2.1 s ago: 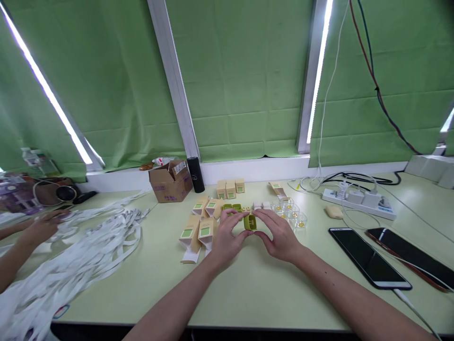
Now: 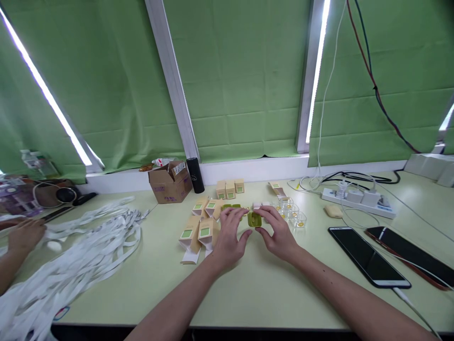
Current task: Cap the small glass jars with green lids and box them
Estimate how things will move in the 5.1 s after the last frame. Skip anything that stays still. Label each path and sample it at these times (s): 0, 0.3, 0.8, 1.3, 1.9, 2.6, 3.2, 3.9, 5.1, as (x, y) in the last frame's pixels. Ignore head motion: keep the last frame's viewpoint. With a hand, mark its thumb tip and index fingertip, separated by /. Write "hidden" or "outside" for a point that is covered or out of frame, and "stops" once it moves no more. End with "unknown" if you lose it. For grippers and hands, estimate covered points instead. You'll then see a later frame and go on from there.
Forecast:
green square lid: (255, 220) (253, 221) (251, 222) (251, 222) (251, 221) (250, 220) (249, 225) (252, 229) (240, 214)
left hand: (248, 230)/(250, 213) (247, 229)/(250, 212) (246, 228)/(250, 213) (247, 228)/(250, 213) (247, 228)/(249, 212) (245, 225)/(246, 215) (242, 219)/(244, 232) (249, 237)/(257, 223) (245, 222)/(236, 208)
right hand: (260, 226)/(254, 212) (259, 228)/(251, 219) (258, 229)/(248, 223) (259, 228)/(249, 224) (260, 228)/(248, 225) (259, 229)/(254, 210) (258, 230)/(250, 217) (256, 228)/(251, 219) (263, 216)/(264, 211)

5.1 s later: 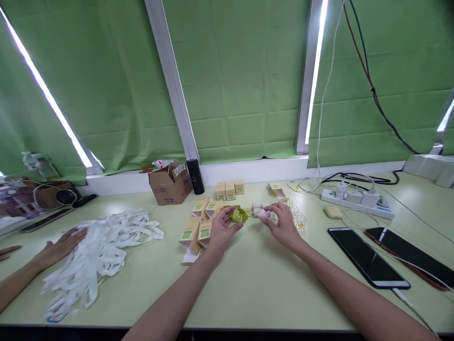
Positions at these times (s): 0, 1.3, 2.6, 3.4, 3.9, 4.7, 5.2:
green square lid: (240, 215) (244, 219) (247, 224) (249, 223) (245, 219) stops
white inner cap: (260, 213) (258, 216) (254, 224) (254, 223) (251, 221) (252, 227) (250, 226)
left hand: (244, 223)/(236, 209) (245, 221)/(243, 212) (251, 229)/(245, 221) (254, 233)/(248, 220) (250, 226)/(244, 213) (250, 226)/(252, 216) (253, 223)/(251, 217)
right hand: (263, 217)/(263, 213) (260, 217)/(259, 209) (254, 221)/(250, 216) (255, 220)/(252, 218) (253, 222)/(253, 220) (254, 231)/(246, 221) (256, 229)/(246, 220)

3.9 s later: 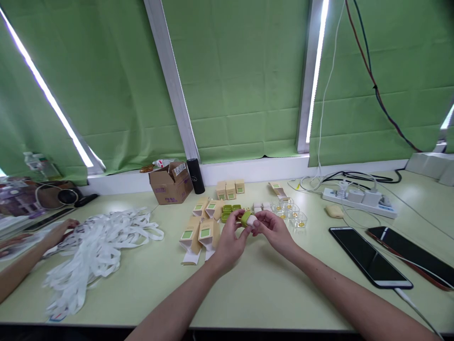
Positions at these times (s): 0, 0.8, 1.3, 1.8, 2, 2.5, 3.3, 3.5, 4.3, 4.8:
white inner cap: (252, 221) (252, 226) (250, 226) (249, 224) (252, 223) (249, 224) (249, 223) (252, 224) (256, 211) (252, 211)
left hand: (251, 225)/(245, 212) (251, 226)/(253, 215) (253, 222)/(251, 216) (251, 222)/(250, 214) (256, 227)/(249, 211) (256, 225)/(254, 214) (255, 224)/(253, 215) (255, 225)/(253, 215) (245, 223)/(244, 209) (246, 229)/(254, 217)
right hand: (254, 221)/(253, 220) (255, 230)/(247, 220) (257, 228)/(247, 219) (257, 228)/(247, 218) (257, 227)/(248, 216) (255, 229)/(248, 220) (255, 228)/(247, 220) (254, 230)/(247, 217) (259, 220)/(258, 210) (257, 218)/(255, 220)

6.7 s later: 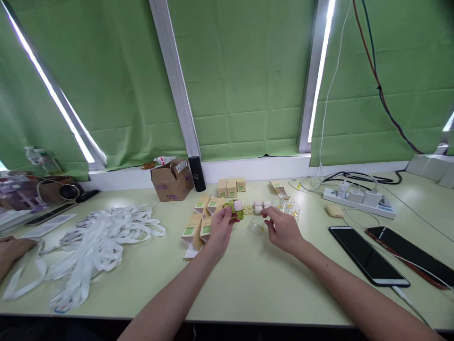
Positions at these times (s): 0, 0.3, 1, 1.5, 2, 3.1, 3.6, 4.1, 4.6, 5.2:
green square lid: (236, 209) (235, 207) (237, 204) (236, 204) (239, 203) (250, 208) (253, 210) (256, 210) stops
white inner cap: (238, 205) (235, 202) (237, 195) (240, 200) (244, 203) (255, 210) (258, 212) hidden hidden hidden
small clear glass jar: (256, 227) (256, 227) (255, 227) (262, 216) (260, 219) (262, 217) (263, 217) (262, 213) (261, 215) (259, 216)
left hand: (231, 207)/(236, 210) (229, 203)/(232, 205) (233, 195)/(234, 199) (234, 201)/(238, 205) (239, 204)/(241, 206) (249, 207)/(249, 215) (253, 209)/(252, 215) (250, 209)/(248, 206) (259, 218)/(251, 207) (256, 215)/(251, 208)
right hand: (269, 224)/(261, 219) (271, 228)/(262, 215) (263, 233)/(255, 217) (265, 217)/(260, 210) (267, 225)/(259, 209) (265, 215)/(267, 205) (265, 215)/(267, 205) (268, 212)/(269, 204) (266, 215)/(267, 203) (263, 218)/(260, 204)

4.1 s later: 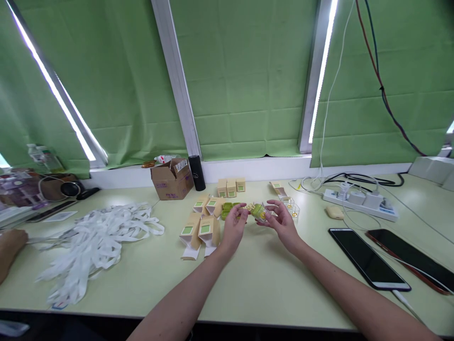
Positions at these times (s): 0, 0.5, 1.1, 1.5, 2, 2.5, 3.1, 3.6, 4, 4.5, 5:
green square lid: (255, 210) (257, 210) (256, 211) (255, 210) (262, 207) (260, 208) (258, 214) (254, 217) (258, 218) (251, 229) (253, 231)
small clear glass jar: (260, 213) (260, 215) (258, 216) (257, 214) (260, 211) (259, 212) (258, 216) (257, 215) (257, 221) (251, 235) (253, 237)
left hand: (249, 209)/(247, 205) (258, 218)/(250, 207) (255, 215)/(250, 208) (256, 217)/(249, 211) (248, 211)/(248, 210) (251, 212)/(249, 211) (260, 219)/(251, 207) (256, 226)/(251, 209) (251, 224)/(261, 212) (252, 238)/(253, 228) (257, 241)/(256, 225)
right hand: (267, 212)/(268, 204) (264, 215)/(266, 203) (262, 219)/(259, 204) (257, 224)/(256, 203) (268, 211)/(261, 210) (268, 212)/(263, 209) (259, 227)/(261, 207) (264, 224)/(265, 204) (270, 211)/(272, 203) (295, 193)/(290, 192) (276, 194)/(277, 195)

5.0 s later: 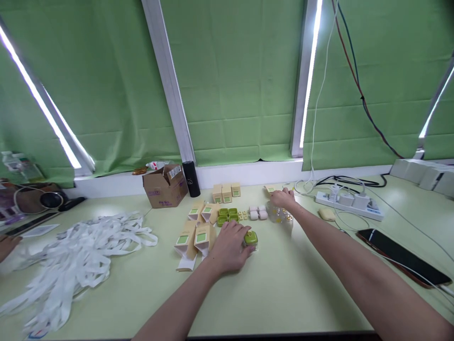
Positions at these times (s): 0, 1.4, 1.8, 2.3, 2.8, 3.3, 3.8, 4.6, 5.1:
small tan carton with green label: (274, 190) (240, 205) (255, 226) (254, 231) (252, 213) (249, 216) (249, 215) (250, 219) (251, 218)
left hand: (254, 248)/(253, 231) (240, 214)/(232, 202) (244, 228)/(245, 215) (249, 231)/(248, 214) (249, 227)/(238, 208) (245, 223)/(244, 213) (246, 223)/(243, 208) (246, 221)/(246, 209) (244, 230)/(245, 207)
right hand: (271, 199)/(272, 199) (261, 222)/(262, 206) (262, 228)/(257, 213) (265, 230)/(261, 216) (259, 226)/(266, 205) (261, 221)/(254, 213) (260, 222)/(254, 210) (258, 221)/(254, 212) (259, 218)/(255, 210)

